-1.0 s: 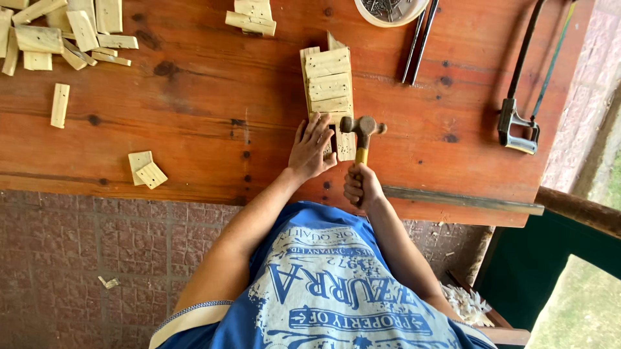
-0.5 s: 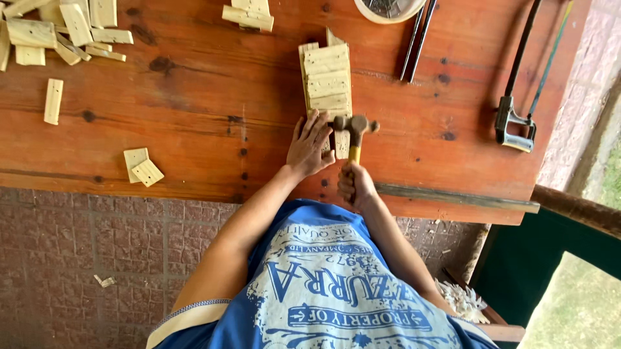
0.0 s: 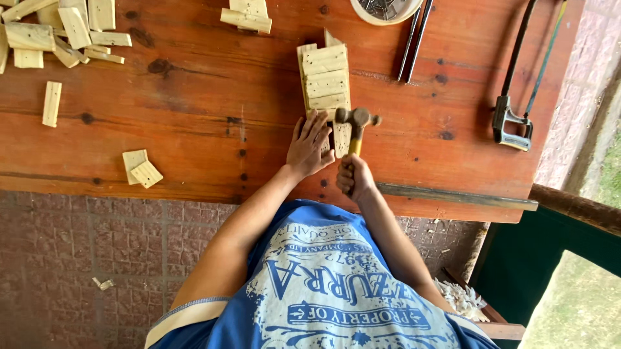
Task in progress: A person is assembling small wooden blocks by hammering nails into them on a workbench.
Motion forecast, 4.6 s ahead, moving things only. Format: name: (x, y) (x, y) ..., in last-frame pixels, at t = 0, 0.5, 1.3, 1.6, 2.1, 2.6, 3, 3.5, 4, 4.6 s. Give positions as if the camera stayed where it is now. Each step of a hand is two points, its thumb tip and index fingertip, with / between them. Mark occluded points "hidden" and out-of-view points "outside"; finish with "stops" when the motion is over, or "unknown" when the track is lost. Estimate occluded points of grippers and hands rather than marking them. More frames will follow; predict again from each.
ball-peen hammer with yellow handle: (355, 143) (392, 136) (373, 153) (376, 161) (442, 109) (463, 50) stops
left hand: (333, 152)/(330, 128) (331, 153)/(328, 123) (329, 150)/(312, 114) (331, 151)/(320, 112) (388, 152)/(393, 129) (401, 141)/(405, 126) (404, 140)/(410, 129) (339, 142)/(321, 118) (332, 139)/(320, 114) (345, 204)/(350, 195)
right hand: (343, 161)/(349, 166) (375, 160)/(376, 163) (365, 175)/(370, 181) (369, 182)/(366, 185) (433, 131)/(448, 122) (451, 73)/(474, 60) (439, 98)/(451, 82) (365, 148)/(369, 126) (347, 148)/(361, 124) (368, 210)/(369, 202)

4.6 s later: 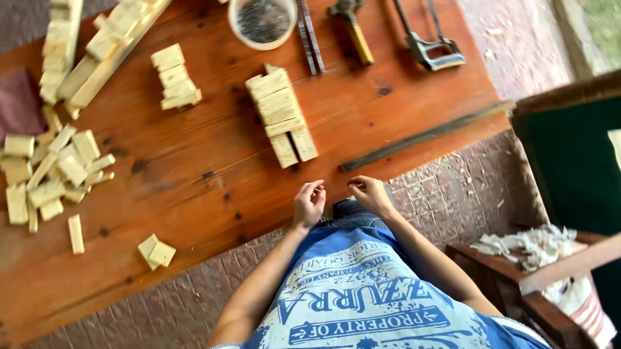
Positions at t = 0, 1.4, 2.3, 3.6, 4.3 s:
metal-framed hacksaw: (419, 15) (419, 15) (419, 15) outside (584, 61)
left hand: (323, 191)/(323, 182) (513, 113)/(517, 104) (503, 79)/(497, 74) (509, 77)/(507, 76) (530, 106)/(518, 94)
right hand: (350, 188)/(348, 181) (536, 150)/(533, 145) (527, 78)/(516, 74) (492, 53)/(497, 41) (619, 103)/outside

